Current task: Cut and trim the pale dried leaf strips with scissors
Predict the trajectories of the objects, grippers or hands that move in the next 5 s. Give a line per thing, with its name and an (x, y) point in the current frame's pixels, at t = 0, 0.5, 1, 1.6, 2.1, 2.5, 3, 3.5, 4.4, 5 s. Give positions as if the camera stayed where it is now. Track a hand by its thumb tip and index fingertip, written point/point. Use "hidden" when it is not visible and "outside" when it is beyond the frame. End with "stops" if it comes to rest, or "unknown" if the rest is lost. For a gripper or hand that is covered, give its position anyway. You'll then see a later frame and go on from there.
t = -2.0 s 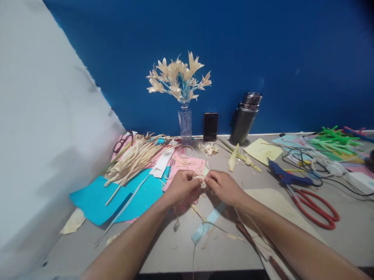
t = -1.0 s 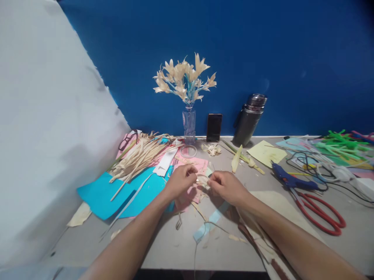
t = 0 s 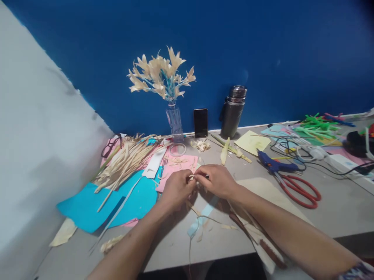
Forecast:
small black-handled scissors: hidden (196, 179) (196, 179) (199, 175) (201, 173) (203, 156) (196, 171) (197, 174) (196, 182) (205, 158)
pale dried leaf strip: (192, 177) (177, 162) (192, 171) (191, 166) (184, 161) (177, 152) (186, 157) (188, 159) (184, 168) (190, 166)
left hand: (195, 180)/(194, 187) (180, 164)/(178, 170) (186, 169)/(190, 166) (196, 169)/(194, 171) (188, 165)/(183, 164) (178, 161)/(173, 153) (183, 166)/(175, 153) (184, 168)/(177, 153) (185, 166)/(182, 172) (192, 168)/(188, 172)
right hand: (198, 177)/(197, 178) (216, 148)/(216, 154) (199, 163)/(194, 176) (196, 175)/(199, 169) (206, 178)/(204, 175) (205, 164)/(204, 164) (196, 185)/(202, 181) (196, 186)/(204, 185) (195, 192)/(209, 190) (197, 174)/(197, 165)

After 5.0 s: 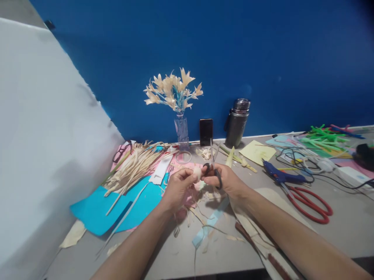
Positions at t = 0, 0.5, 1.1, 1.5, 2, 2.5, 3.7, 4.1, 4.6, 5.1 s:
small black-handled scissors: (212, 165) (211, 171) (211, 169) (211, 167) (216, 168) (214, 171) (218, 167) (218, 168) (206, 174) (202, 181)
pale dried leaf strip: (197, 173) (201, 177) (202, 178) (204, 184) (203, 185) (204, 187) (204, 183) (205, 185) (191, 173) (187, 172)
left hand: (199, 174)/(195, 179) (206, 180)/(201, 183) (207, 183)/(201, 186) (208, 186)/(202, 190) (205, 187)/(199, 191) (201, 184)/(199, 189) (202, 182)/(203, 187) (202, 183)/(202, 187) (189, 172)/(185, 174) (185, 170)/(180, 174)
right hand: (204, 180)/(203, 172) (204, 185)/(206, 177) (210, 178)/(213, 177) (204, 183)/(207, 176) (206, 182)/(207, 177) (203, 184)/(208, 177) (210, 177)/(208, 177) (209, 180)/(210, 178) (201, 184)/(203, 184) (200, 194)/(203, 195)

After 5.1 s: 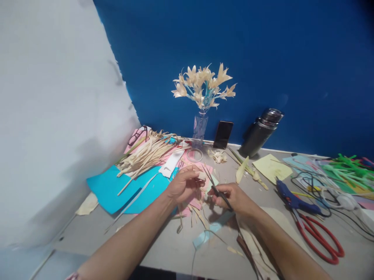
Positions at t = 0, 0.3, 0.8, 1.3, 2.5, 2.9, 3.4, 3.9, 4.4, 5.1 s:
small black-handled scissors: (214, 187) (214, 190) (215, 194) (215, 193) (225, 180) (212, 189) (212, 190) (213, 189) (228, 179) (230, 178)
pale dried leaf strip: (202, 176) (202, 176) (202, 179) (202, 179) (211, 180) (204, 175) (203, 175) (205, 176) (212, 180) (215, 182)
left hand: (201, 174)/(195, 176) (200, 174)/(196, 175) (201, 177)/(196, 177) (203, 176)/(196, 176) (215, 185)/(206, 184) (208, 177)/(201, 178) (208, 178)/(201, 178) (208, 179)/(201, 179) (212, 181)/(207, 183) (214, 185)/(210, 183)
right hand: (212, 202)/(212, 201) (214, 205)/(212, 207) (214, 208)/(216, 211) (214, 206)/(219, 212) (214, 188)/(215, 189) (208, 199)/(213, 208) (205, 199)/(215, 210) (207, 197)/(213, 209) (215, 186)/(216, 183) (216, 187)/(219, 183)

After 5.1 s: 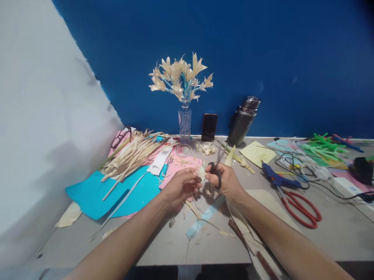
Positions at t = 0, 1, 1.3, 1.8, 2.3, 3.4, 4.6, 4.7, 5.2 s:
small black-handled scissors: (216, 166) (203, 183) (213, 166) (209, 172) (202, 183) (203, 179) (220, 164) (220, 165) (217, 168)
pale dried leaf strip: (202, 173) (190, 171) (198, 175) (197, 174) (191, 172) (192, 171) (204, 175) (204, 175) (203, 181)
left hand: (200, 175)/(197, 174) (190, 169)/(184, 172) (194, 170)/(190, 171) (193, 170)/(188, 171) (191, 168)/(185, 171) (192, 168)/(187, 170) (202, 183)/(198, 178) (202, 183)/(198, 177) (207, 180)/(205, 176)
right hand: (203, 177)/(206, 173) (200, 195)/(212, 202) (203, 177)/(204, 173) (202, 181)/(205, 185) (200, 194)/(207, 202) (200, 191)/(205, 195) (209, 174)/(210, 170) (210, 174)/(210, 172) (209, 179)/(209, 178)

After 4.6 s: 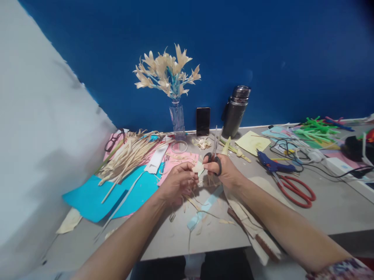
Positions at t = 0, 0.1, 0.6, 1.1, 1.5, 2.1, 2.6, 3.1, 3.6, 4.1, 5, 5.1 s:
small black-handled scissors: (214, 156) (214, 157) (210, 160) (199, 168) (193, 176) (193, 177) (193, 177) (194, 176) (197, 174) (195, 179) (207, 160) (206, 161)
pale dried leaf strip: (199, 168) (199, 168) (198, 174) (189, 169) (184, 166) (184, 165) (183, 165) (182, 165) (181, 164) (180, 165) (195, 168) (194, 171)
left hand: (197, 176)/(193, 172) (197, 176)/(193, 171) (201, 173)/(199, 169) (190, 166)/(187, 169) (186, 165)/(181, 168) (186, 165)/(181, 169) (185, 168)/(182, 170) (185, 169)/(181, 170) (182, 165)/(179, 166) (181, 166)/(178, 167) (193, 168)/(191, 169) (195, 170)/(195, 170)
right hand: (204, 166)/(205, 163) (204, 166)/(205, 164) (204, 171)/(204, 171) (192, 180)/(196, 182) (186, 184)/(196, 194) (186, 184)/(199, 195) (187, 184)/(198, 196) (188, 182)/(199, 193) (193, 185)/(203, 193) (192, 190)/(204, 197) (200, 165)/(198, 171) (199, 169)/(199, 172)

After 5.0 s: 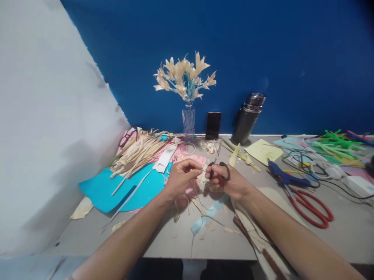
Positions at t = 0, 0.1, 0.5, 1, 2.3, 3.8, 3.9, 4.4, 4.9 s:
small black-handled scissors: (217, 163) (215, 165) (222, 165) (217, 167) (202, 179) (201, 180) (201, 180) (201, 181) (217, 165)
pale dried leaf strip: (204, 170) (203, 173) (205, 171) (204, 169) (192, 165) (192, 167) (192, 167) (192, 168) (202, 169)
left hand: (203, 171)/(201, 171) (204, 172)/(204, 173) (200, 166)/(201, 170) (208, 174)/(202, 178) (193, 168)/(191, 170) (193, 165)/(190, 169) (194, 165)/(190, 170) (194, 166)/(191, 170) (201, 168)/(198, 172)
right hand: (210, 168)/(207, 174) (209, 172)/(208, 175) (209, 173)/(211, 170) (204, 175)/(209, 172) (196, 189)/(206, 200) (197, 189)/(208, 202) (197, 189)/(208, 201) (196, 190)/(209, 202) (203, 176)/(207, 171)

